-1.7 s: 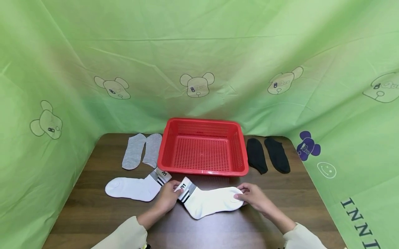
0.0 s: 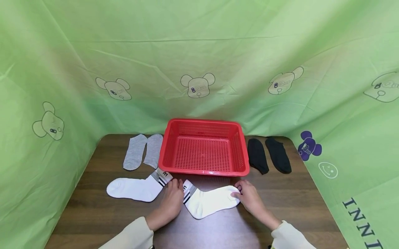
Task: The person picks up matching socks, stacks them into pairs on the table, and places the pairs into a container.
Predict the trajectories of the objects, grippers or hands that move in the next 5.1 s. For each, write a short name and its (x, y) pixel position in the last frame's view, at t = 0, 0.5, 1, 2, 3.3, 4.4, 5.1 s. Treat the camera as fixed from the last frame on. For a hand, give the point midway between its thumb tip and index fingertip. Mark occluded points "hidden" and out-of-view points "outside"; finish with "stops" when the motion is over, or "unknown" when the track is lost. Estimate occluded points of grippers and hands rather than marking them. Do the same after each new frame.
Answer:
left hand: (183, 187) (192, 194) (190, 200) (190, 202) (188, 192) (187, 192) (186, 195)
right hand: (238, 192) (233, 203) (230, 209) (231, 206) (235, 199) stops

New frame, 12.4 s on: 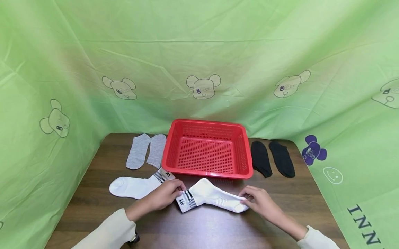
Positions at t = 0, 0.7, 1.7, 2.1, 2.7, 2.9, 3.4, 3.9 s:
white sock with striped cuff: (211, 194) (211, 198) (220, 193) stops
white sock with striped cuff: (141, 188) (141, 188) (141, 188) (145, 189) (143, 193) (141, 196) (142, 200) (170, 200)
left hand: (187, 194) (189, 192) (169, 184) (130, 175) (122, 184) (121, 186) (124, 188) (151, 190)
right hand: (244, 201) (242, 200) (216, 195) (179, 184) (169, 182) (168, 185) (166, 192) (196, 196)

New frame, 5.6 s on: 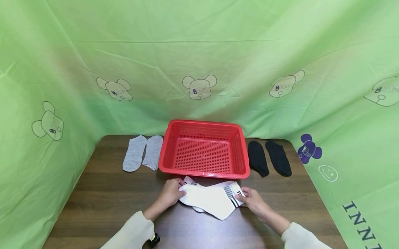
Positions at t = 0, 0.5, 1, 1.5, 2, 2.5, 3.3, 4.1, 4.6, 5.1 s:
white sock with striped cuff: (211, 200) (216, 201) (214, 210) (202, 210) (198, 208) (194, 200) (199, 198) (208, 195) stops
left hand: (188, 192) (204, 195) (221, 195) (207, 198) (200, 193) (188, 187) (176, 189) (185, 187) stops
right hand: (240, 196) (241, 197) (222, 197) (218, 197) (211, 213) (216, 208) (232, 194) (239, 189) (240, 188) (238, 184)

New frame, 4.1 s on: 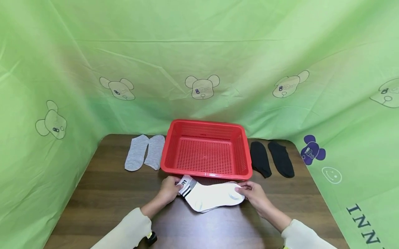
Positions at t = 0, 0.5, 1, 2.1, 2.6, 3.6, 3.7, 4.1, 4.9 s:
white sock with striped cuff: (209, 196) (210, 196) (210, 196) (207, 206) (202, 181) (206, 151) (206, 153) stops
left hand: (187, 187) (188, 187) (188, 190) (187, 195) (177, 166) (185, 141) (185, 143) (186, 145) (186, 149)
right hand: (241, 190) (242, 189) (240, 185) (239, 197) (241, 174) (234, 144) (232, 146) stops

